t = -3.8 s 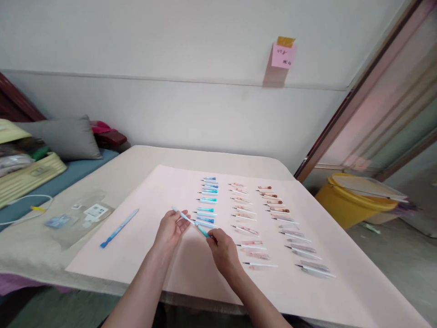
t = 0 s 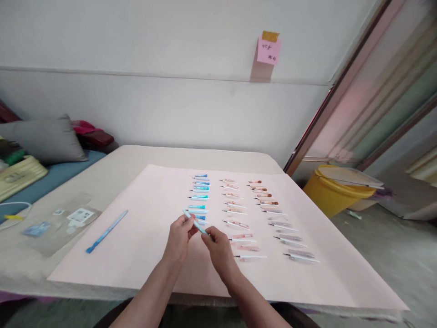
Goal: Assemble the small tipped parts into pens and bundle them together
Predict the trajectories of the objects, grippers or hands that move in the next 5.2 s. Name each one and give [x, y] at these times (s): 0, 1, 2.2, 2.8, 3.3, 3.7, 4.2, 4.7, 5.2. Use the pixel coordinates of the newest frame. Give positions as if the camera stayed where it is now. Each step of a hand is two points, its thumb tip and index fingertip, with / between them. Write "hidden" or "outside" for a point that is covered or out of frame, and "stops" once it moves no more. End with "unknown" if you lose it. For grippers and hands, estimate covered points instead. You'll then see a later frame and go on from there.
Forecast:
teal pen (barrel): [196, 224] [192, 224] [195, 223] [192, 224] [193, 226] [193, 231] [128, 217] [124, 217] [108, 235]
left hand: [194, 217]/[196, 217] [192, 216]/[191, 216] [195, 218]/[194, 213] [192, 219]/[189, 215] [194, 218]/[189, 209] [189, 219]/[191, 222] [128, 221]/[130, 220] [127, 217]/[127, 219] [142, 215]/[138, 215]
right hand: [204, 235]/[205, 240] [205, 235]/[202, 243] [206, 233]/[203, 241] [202, 233]/[201, 244] [202, 232]/[201, 241] [206, 227]/[193, 241] [203, 232]/[198, 241] [208, 230]/[203, 236] [214, 222]/[210, 226]

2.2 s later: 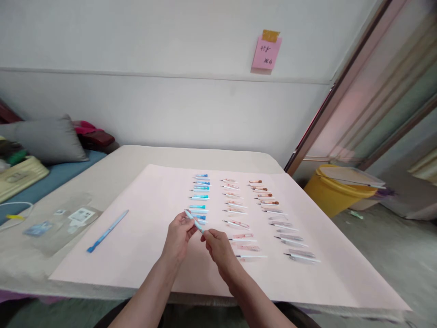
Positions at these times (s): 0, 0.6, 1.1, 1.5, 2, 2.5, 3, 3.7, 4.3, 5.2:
teal pen (barrel): [195, 223] [191, 224] [193, 226] [192, 231] [128, 217] [124, 217] [108, 235] [109, 235] [100, 238] [102, 233]
left hand: [195, 218]/[194, 213] [192, 219]/[189, 215] [194, 218]/[189, 209] [189, 218]/[191, 222] [128, 221]/[130, 220] [127, 217]/[127, 219] [143, 215]/[139, 215] [138, 218]/[134, 220] [131, 220]/[128, 223] [179, 219]/[176, 220]
right hand: [206, 232]/[203, 241] [202, 233]/[201, 244] [202, 232]/[201, 241] [206, 227]/[193, 241] [203, 232]/[198, 240] [208, 230]/[203, 235] [214, 222]/[210, 225] [212, 224]/[208, 228] [211, 225]/[208, 229] [206, 225]/[203, 230]

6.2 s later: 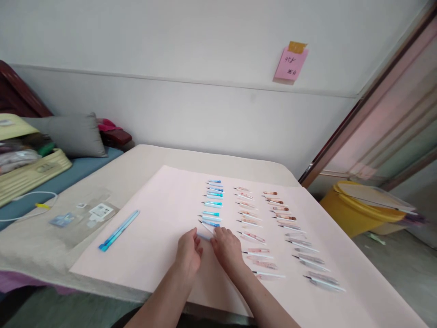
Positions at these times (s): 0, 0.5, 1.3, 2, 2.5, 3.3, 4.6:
blue pen (barrel): [208, 229] [204, 236] [202, 233] [187, 221] [194, 222] [192, 224] [198, 222]
left hand: [197, 227]/[196, 229] [201, 228]/[202, 232] [205, 230]/[203, 230] [188, 218]/[187, 218] [197, 220]/[196, 220] [192, 221]/[191, 221] [201, 215]/[199, 217]
right hand: [216, 238]/[216, 235] [212, 245]/[210, 242] [218, 241]/[214, 238] [223, 244]/[216, 242] [221, 241]/[212, 241] [220, 228]/[218, 227] [216, 229]/[212, 228]

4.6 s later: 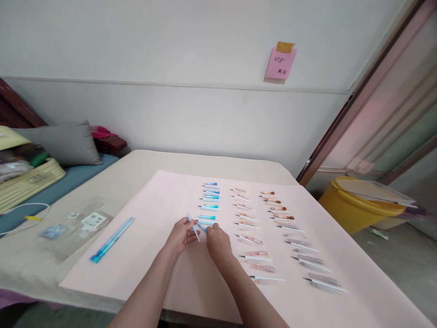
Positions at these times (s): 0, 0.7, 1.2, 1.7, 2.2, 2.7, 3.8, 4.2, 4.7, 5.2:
left hand: [196, 220]/[195, 222] [196, 222]/[194, 223] [195, 221]/[193, 223] [196, 221]/[194, 223] [195, 221]/[195, 223] [195, 218]/[194, 220] [188, 212]/[189, 214] [190, 214]/[192, 215] [193, 215]/[193, 216] [192, 215]/[190, 213]
right hand: [212, 233]/[208, 233] [214, 234]/[210, 235] [213, 235]/[209, 236] [215, 234]/[211, 234] [213, 234]/[209, 235] [212, 234]/[207, 235] [205, 239]/[201, 242] [204, 237]/[201, 234] [204, 237]/[204, 245] [203, 238]/[204, 248]

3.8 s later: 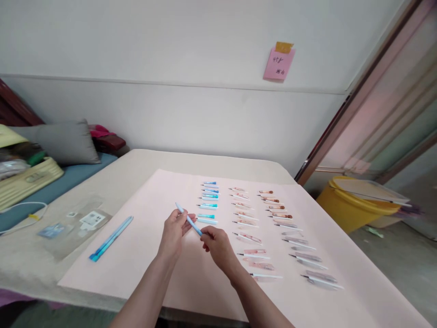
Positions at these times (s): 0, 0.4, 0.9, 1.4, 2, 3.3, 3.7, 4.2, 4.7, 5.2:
blue pen (barrel): [190, 220] [195, 223] [192, 223] [192, 223] [193, 222] [194, 223] [196, 227] [188, 227] [128, 232] [117, 240]
left hand: [187, 211]/[188, 213] [190, 212]/[192, 214] [193, 214]/[192, 215] [191, 214]/[189, 211] [191, 213]/[188, 208] [194, 215]/[187, 205] [193, 215]/[188, 206] [186, 213]/[183, 206] [138, 223]/[143, 221] [166, 224]/[166, 226]

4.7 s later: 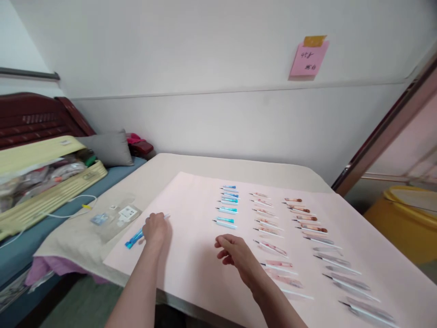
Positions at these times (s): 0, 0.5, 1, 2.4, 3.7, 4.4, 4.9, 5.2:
blue pen (barrel): [156, 226] [147, 232] stops
light teal pen barrel: [226, 225] [226, 225] [226, 225] [218, 232] [215, 233] [199, 220] [206, 223] [206, 222]
white black-tipped pen refill: [223, 223] [223, 223] [223, 223] [216, 230] [215, 227] [220, 234] stops
left hand: [163, 219]/[167, 218] [187, 223]/[187, 224] [215, 229]/[212, 230] [220, 236]/[218, 235] [222, 231]/[221, 232] [200, 218]/[199, 218] [207, 218]/[206, 219] [207, 218]/[206, 219]
right hand: [220, 238]/[217, 244] [227, 233]/[223, 238] [236, 229]/[232, 224] [231, 238]/[227, 236] [227, 241]/[223, 240] [238, 247]/[231, 245] stops

